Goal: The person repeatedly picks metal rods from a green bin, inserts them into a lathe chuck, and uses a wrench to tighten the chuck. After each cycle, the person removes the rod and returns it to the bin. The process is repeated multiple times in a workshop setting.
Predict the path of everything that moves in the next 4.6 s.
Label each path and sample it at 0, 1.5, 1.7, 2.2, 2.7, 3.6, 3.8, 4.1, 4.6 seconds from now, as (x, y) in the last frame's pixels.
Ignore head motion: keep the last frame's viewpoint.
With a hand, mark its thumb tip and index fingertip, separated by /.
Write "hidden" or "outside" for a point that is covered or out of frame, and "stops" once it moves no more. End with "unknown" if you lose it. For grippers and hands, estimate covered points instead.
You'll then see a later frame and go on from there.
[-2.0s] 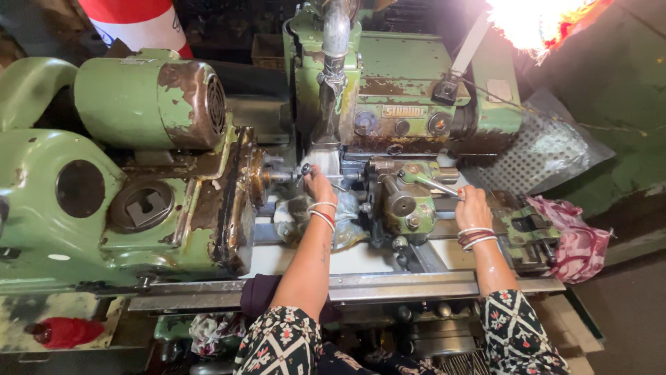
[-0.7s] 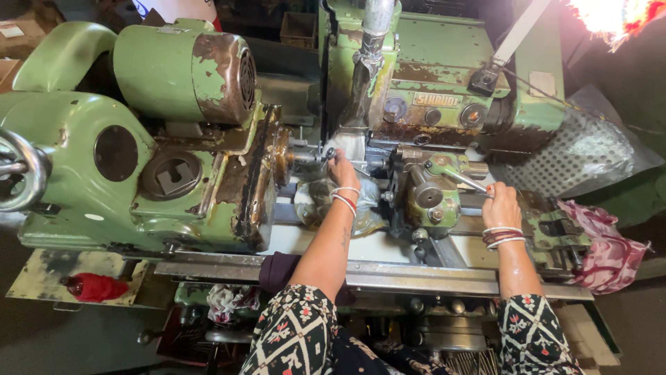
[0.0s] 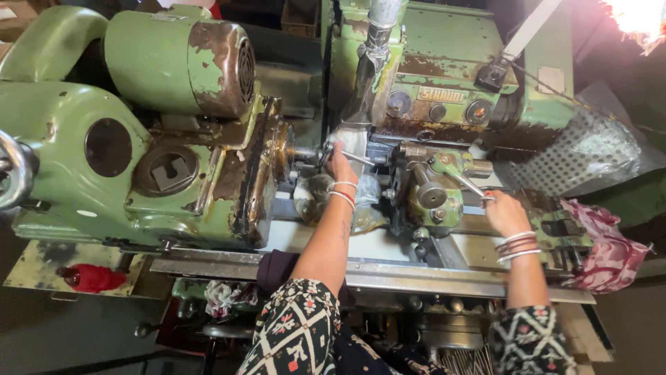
metal rod: (352, 156) (344, 165) (347, 164) (339, 176) (302, 198) outside outside (214, 366) outside
small steel clamp ring: (328, 148) hidden hidden hidden (292, 200) (194, 361) outside (197, 361) (271, 307)
left hand: (333, 137)/(335, 141) (321, 141)/(331, 144) (322, 143)/(332, 145) (357, 159)/(351, 165) (310, 206)/(292, 190) (202, 365)/(182, 354) (207, 374)/(189, 362) (213, 365)/(205, 365) outside
right hand: (485, 200)/(483, 202) (494, 193)/(494, 190) (485, 206)/(488, 203) (645, 285)/(641, 281) (493, 316)/(492, 313) (222, 339)/(224, 346) (222, 355)/(222, 364) (224, 337)/(227, 340) (294, 300)/(292, 304)

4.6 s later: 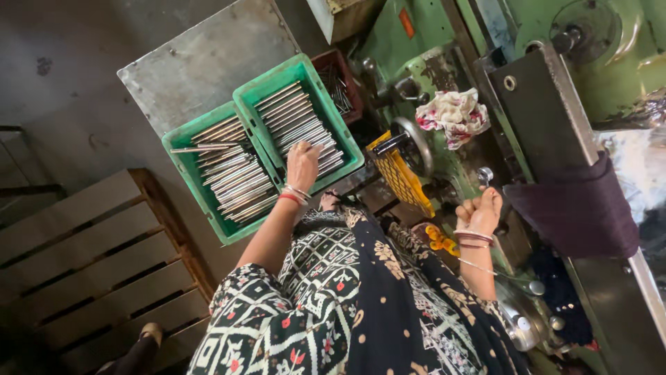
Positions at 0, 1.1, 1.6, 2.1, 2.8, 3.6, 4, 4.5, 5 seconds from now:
metal rod: (198, 149) (198, 149) (198, 149) (198, 149) (236, 140) (376, 104) (486, 182) (471, 199) (534, 216)
small steel clamp ring: (484, 176) (496, 187) (511, 207) (508, 191) (483, 189) (471, 185) (493, 174) (492, 174) (651, 162)
small metal wrench: (485, 189) (496, 199) (510, 219) (505, 202) (480, 201) (470, 198) (485, 188) (493, 188) hidden
left hand: (318, 154)/(322, 149) (329, 169)/(323, 149) (314, 114)/(293, 84) (229, 154)/(227, 140) (248, 130)/(238, 109) (366, 77)/(369, 64) (479, 181)/(494, 162) (500, 183)/(506, 174) (537, 259)/(527, 246)
right hand: (491, 189)/(484, 189) (505, 202)/(498, 202) (517, 219)/(510, 220) (511, 201)/(503, 203) (489, 197)/(480, 199) (478, 198)/(469, 199) (492, 193)/(482, 192) (512, 197)/(501, 197) (507, 239)/(485, 260)

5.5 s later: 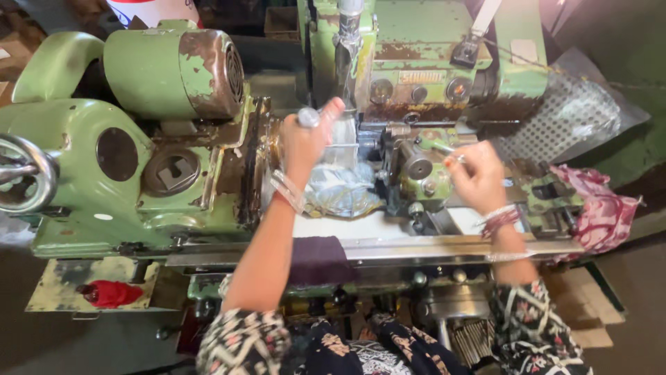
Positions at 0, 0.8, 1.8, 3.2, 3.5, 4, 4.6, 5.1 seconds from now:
steel lever with black knob: (442, 149) (453, 151) (449, 157) (462, 153) stops
metal rod: (339, 145) (339, 145) (341, 146) (337, 160) (347, 157) (149, 302) (194, 352) (207, 343)
metal rod: (307, 127) (345, 152) (330, 154) (336, 145) (332, 144) (332, 144) hidden hidden
small steel clamp ring: (308, 118) (323, 142) (315, 147) (314, 145) (310, 145) hidden hidden hidden
small steel clamp ring: (311, 146) (311, 146) (318, 139) hidden hidden (137, 299) (223, 317) (218, 325)
left hand: (344, 136)/(320, 141) (330, 133)/(332, 138) (322, 129)/(327, 132) (331, 135)/(332, 141) (371, 157)/(353, 148) (164, 281)/(155, 283) (222, 328)/(198, 317) (227, 332)/(205, 323)
right hand: (451, 164)/(455, 162) (480, 157)/(481, 156) (477, 169)/(476, 169) (613, 233)/(611, 224) (495, 260)/(490, 255) (384, 317)/(382, 313) (239, 303)/(240, 313) (235, 315)/(234, 324)

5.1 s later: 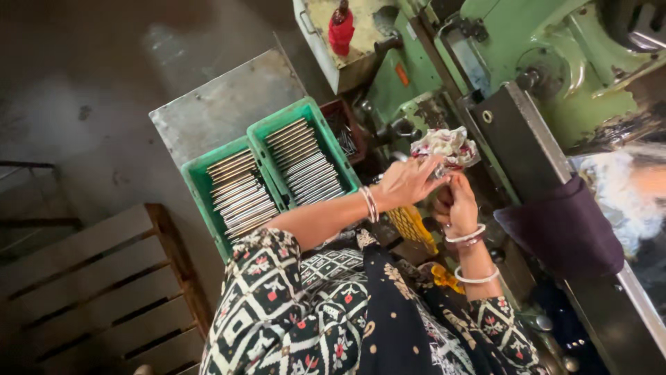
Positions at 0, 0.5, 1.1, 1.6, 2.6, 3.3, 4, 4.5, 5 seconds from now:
metal rod: (416, 167) (426, 199) (316, 196) hidden hidden hidden hidden hidden hidden
metal rod: hidden hidden hidden (245, 198) (436, 179) (440, 175) (400, 179) (423, 178) outside
small steel clamp ring: (441, 170) (437, 186) (479, 218) (505, 216) (450, 168) (456, 169) (423, 196) (427, 178) outside
small metal wrench: (450, 177) (465, 203) (481, 229) (503, 229) (446, 183) (453, 179) (510, 246) (556, 299) outside
left hand: (444, 183)/(442, 159) (443, 196)/(426, 186) (315, 193)/(319, 189) (262, 195)/(257, 188) (436, 184)/(447, 162) (452, 184)/(458, 164) (439, 202)/(423, 192) (450, 179)/(427, 178) outside
right hand: (454, 179)/(447, 183) (459, 190)/(459, 189) (485, 230)/(478, 231) (505, 230)/(499, 229) (455, 184)/(445, 187) (458, 177)/(450, 178) (435, 196)/(421, 216) (552, 301)/(545, 297) outside

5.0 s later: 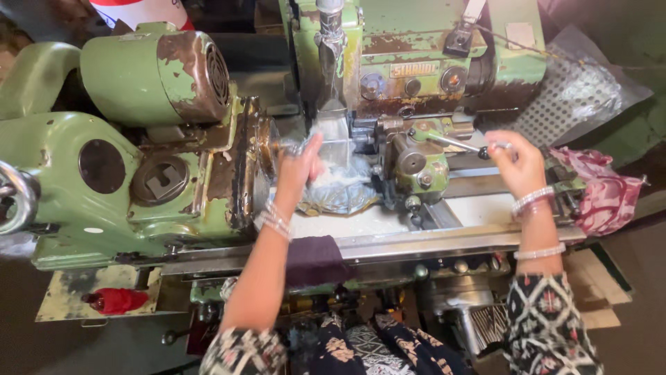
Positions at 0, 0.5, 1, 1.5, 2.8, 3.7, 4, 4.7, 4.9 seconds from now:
metal rod: (331, 142) (331, 142) (331, 142) (331, 142) (328, 134) (333, 158) (332, 152) (333, 145) (332, 147)
metal rod: (300, 154) (349, 149) (342, 147) (341, 147) (331, 146) (334, 156) (333, 147) stops
small steel clamp ring: (296, 150) (325, 139) (318, 137) (315, 138) (307, 142) stops
left hand: (317, 143)/(314, 168) (332, 126)/(334, 131) (323, 128)/(324, 131) (321, 129)/(323, 133) (312, 125)/(316, 127) (312, 132)/(315, 135) stops
right hand: (494, 152)/(492, 142) (481, 146)/(474, 141) (478, 146)/(476, 143) (480, 147)/(476, 143) (474, 157)/(477, 155) (485, 144)/(482, 140) (487, 143)/(483, 138) (474, 158)/(475, 155) (471, 163)/(474, 158)

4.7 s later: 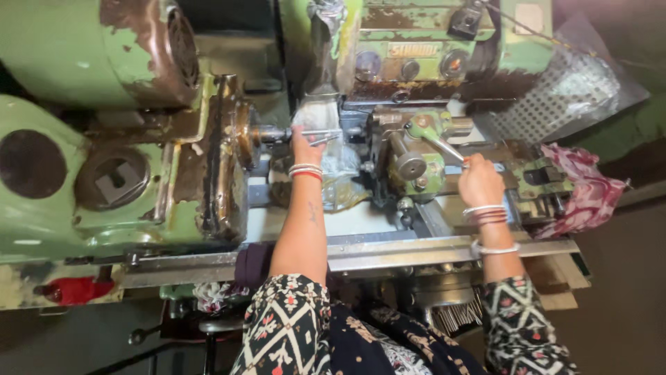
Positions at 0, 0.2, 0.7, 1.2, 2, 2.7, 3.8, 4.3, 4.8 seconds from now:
metal rod: (321, 141) (318, 142) (316, 143) (317, 142) (191, 232) (195, 364) (227, 342) outside hidden
small steel clamp ring: hidden hidden hidden hidden (173, 236) (221, 333) (209, 342) (295, 271) (300, 264)
small steel clamp ring: (290, 133) (290, 135) (289, 135) (289, 133) (282, 146) hidden hidden hidden hidden
left hand: (292, 121)/(300, 121) (294, 120)/(302, 121) (296, 120)/(303, 118) (298, 122)/(298, 124) (188, 250)/(174, 244) (221, 346)/(203, 341) (213, 334)/(209, 338) outside outside
right hand: (470, 161)/(471, 158) (468, 167)/(470, 162) (469, 164)/(473, 160) (555, 195)/(561, 163) (460, 290)/(452, 275) (233, 316)/(230, 327) (219, 341)/(223, 340) (308, 273)/(308, 277) (313, 267)/(314, 272)

